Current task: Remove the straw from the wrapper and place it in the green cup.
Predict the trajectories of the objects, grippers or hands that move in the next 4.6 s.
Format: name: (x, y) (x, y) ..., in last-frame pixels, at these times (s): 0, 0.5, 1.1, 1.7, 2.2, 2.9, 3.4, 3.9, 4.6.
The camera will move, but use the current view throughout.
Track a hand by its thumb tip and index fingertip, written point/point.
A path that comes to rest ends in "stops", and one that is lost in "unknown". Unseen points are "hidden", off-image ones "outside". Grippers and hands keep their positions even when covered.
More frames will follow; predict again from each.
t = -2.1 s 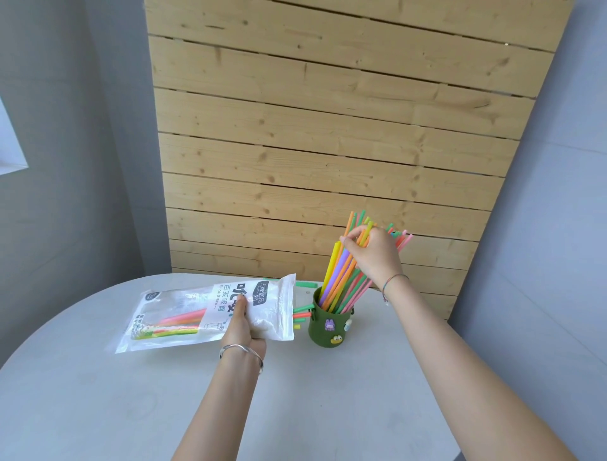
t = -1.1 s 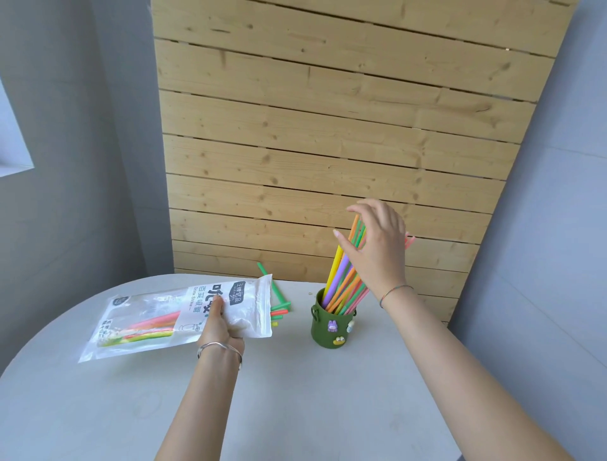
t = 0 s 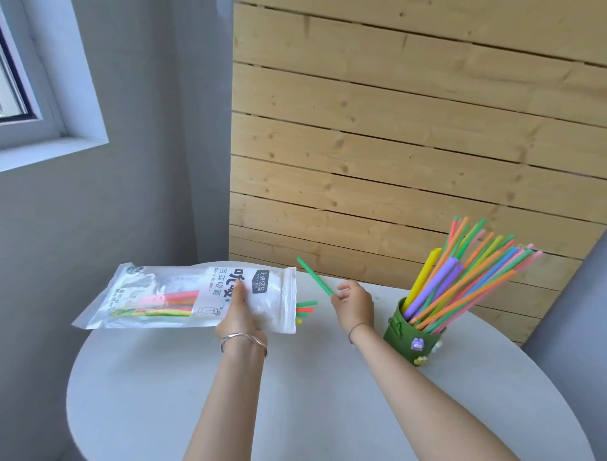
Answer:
white plastic straw wrapper: (192, 298) (232, 289) (275, 294) (278, 293) (308, 245) (260, 305) (273, 310) (293, 315) (278, 316)
thick green straw: (321, 281) (438, 260) (462, 296) (464, 302) (464, 302) hidden hidden hidden hidden
bunch of multicolored straws: (211, 303) (252, 300) (294, 305) (296, 304) (327, 281) (385, 316) (458, 320) (501, 317) (529, 262)
bunch of yellow and green straws: hidden hidden hidden hidden hidden (284, 326) (297, 331) (308, 334) (294, 333)
left hand: (243, 280)/(237, 285) (290, 280)/(282, 283) (325, 285)/(320, 286) (329, 283)/(323, 286) (364, 283)/(353, 279) (304, 287)/(307, 288) (317, 295)/(319, 293) (335, 302)/(334, 304) (318, 298)/(318, 298)
right hand: (336, 297)/(338, 289) (473, 228)/(486, 223) (477, 263)/(473, 245) (465, 277)/(468, 264) (399, 329)/(373, 322) (438, 296)/(439, 312) (459, 292)/(450, 309) (432, 290)/(420, 312) (481, 253)/(464, 286)

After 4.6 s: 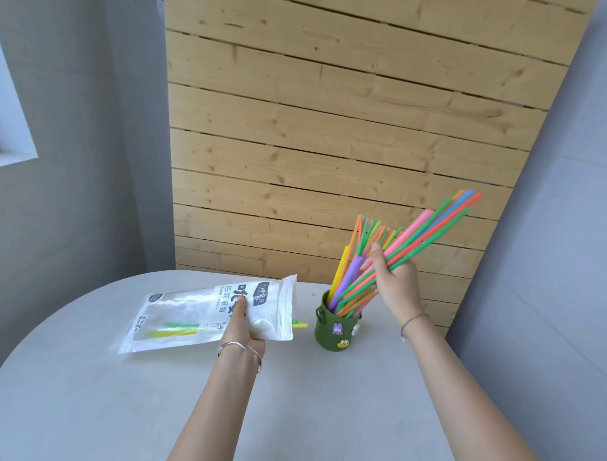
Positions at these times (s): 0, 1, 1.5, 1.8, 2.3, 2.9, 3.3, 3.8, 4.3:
white plastic straw wrapper: (211, 315) (209, 313) (209, 311) (205, 305) (272, 233) (163, 277) (217, 305) (213, 313) (216, 311)
bunch of multicolored straws: (403, 249) (356, 268) (349, 268) (345, 264) stops
bunch of yellow and green straws: (226, 329) (225, 326) (226, 326) (221, 321) (273, 280) (291, 312) (336, 311) (430, 285) (397, 271)
left hand: (247, 295)/(251, 296) (246, 291)/(249, 292) (246, 291)/(248, 290) (243, 286)/(246, 289) (299, 286)/(291, 277) (220, 271)/(208, 279) (256, 292)/(251, 307) stops
right hand: (375, 245)/(366, 274) (338, 251)/(356, 272) (347, 253)/(374, 261) (323, 289)/(310, 293) (281, 333)/(272, 330) (314, 304)/(321, 306) (324, 293)/(321, 304) (430, 262)/(408, 285) (376, 260)/(369, 283)

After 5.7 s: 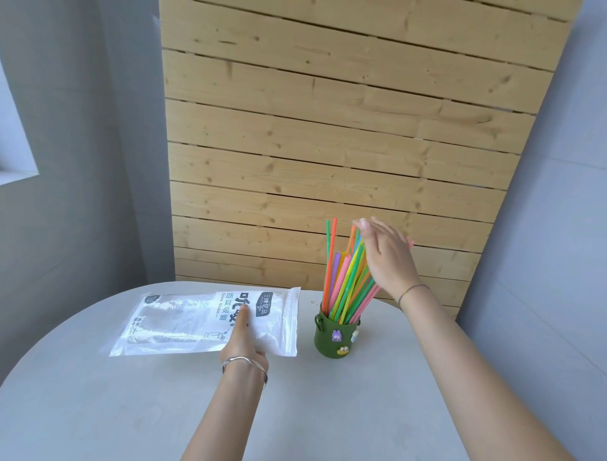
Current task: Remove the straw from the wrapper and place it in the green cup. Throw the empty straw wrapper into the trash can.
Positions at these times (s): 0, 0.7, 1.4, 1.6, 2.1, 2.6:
white plastic straw wrapper: (211, 322) (216, 278) (291, 291) (324, 289) (486, 362) outside
left hand: (248, 303)/(249, 312) (226, 284)/(236, 281) (251, 289)/(257, 294) (286, 308)/(289, 306) (457, 407)/(456, 397) (473, 429)/(461, 398)
right hand: (365, 224)/(352, 226) (297, 309)/(313, 293) (326, 313)/(322, 316) (347, 331)/(342, 325) (530, 414)/(528, 422) outside

